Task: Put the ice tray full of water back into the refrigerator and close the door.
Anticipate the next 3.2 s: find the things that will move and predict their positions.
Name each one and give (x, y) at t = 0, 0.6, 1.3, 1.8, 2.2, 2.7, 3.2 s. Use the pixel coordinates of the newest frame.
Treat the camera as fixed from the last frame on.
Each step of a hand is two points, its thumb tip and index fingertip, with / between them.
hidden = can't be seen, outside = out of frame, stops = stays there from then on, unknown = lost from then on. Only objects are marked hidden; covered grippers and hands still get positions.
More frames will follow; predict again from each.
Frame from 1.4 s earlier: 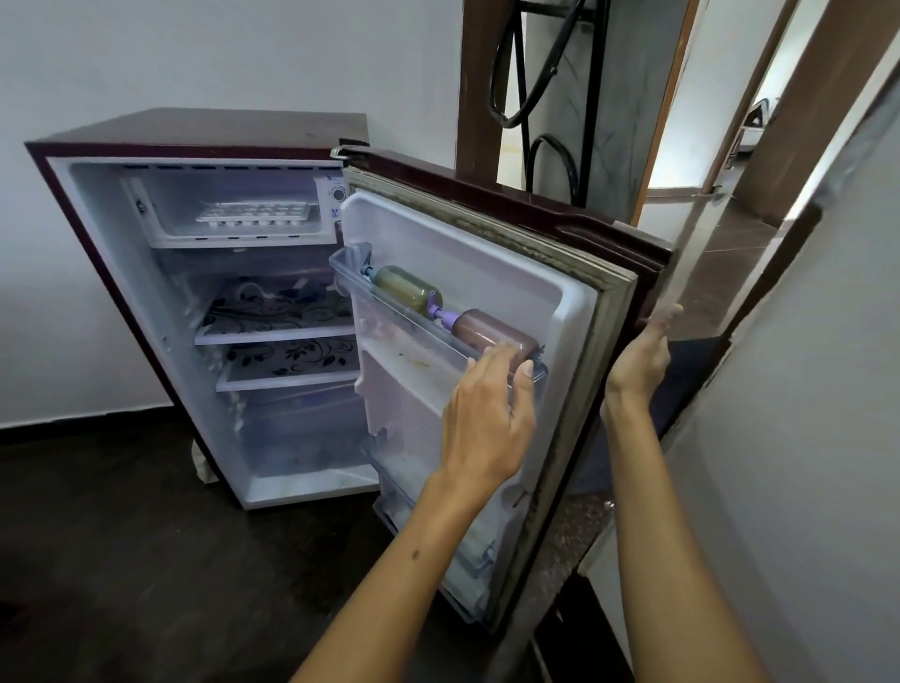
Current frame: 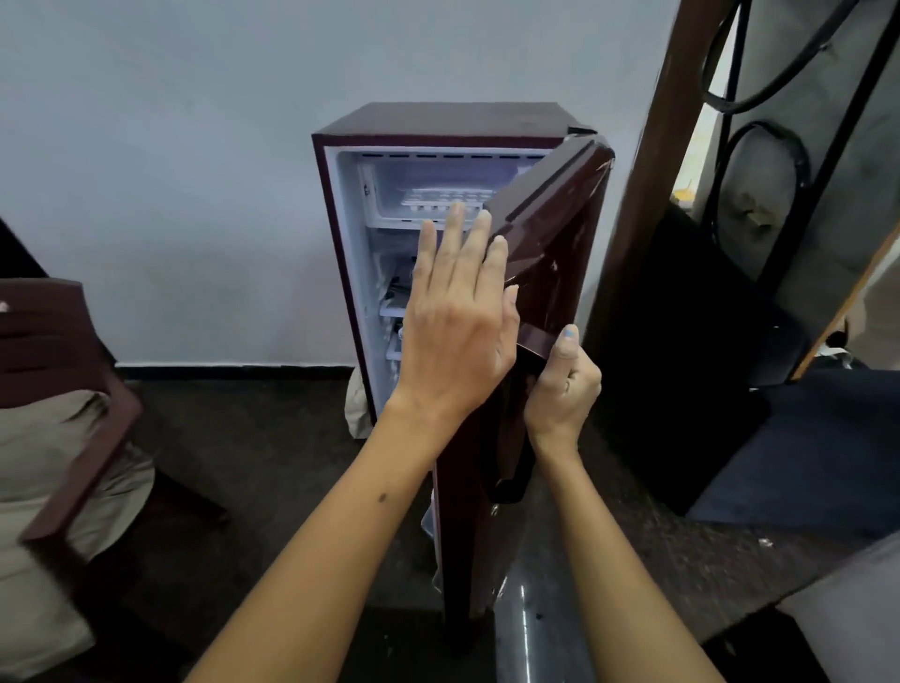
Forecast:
maroon refrigerator door: (517, 373) (427, 324) (416, 274) (407, 251) (407, 244) stops
left hand: (504, 281)/(490, 237) (335, 242)/(352, 193) (320, 209)/(317, 170) (311, 181)/(313, 152) (318, 169)/(322, 145) stops
right hand: (569, 328)/(551, 378) (381, 291)/(401, 318) (315, 262)/(356, 274) (309, 241)/(344, 251) (317, 234)/(345, 243) (317, 229)/(353, 236) (317, 233)/(351, 238)

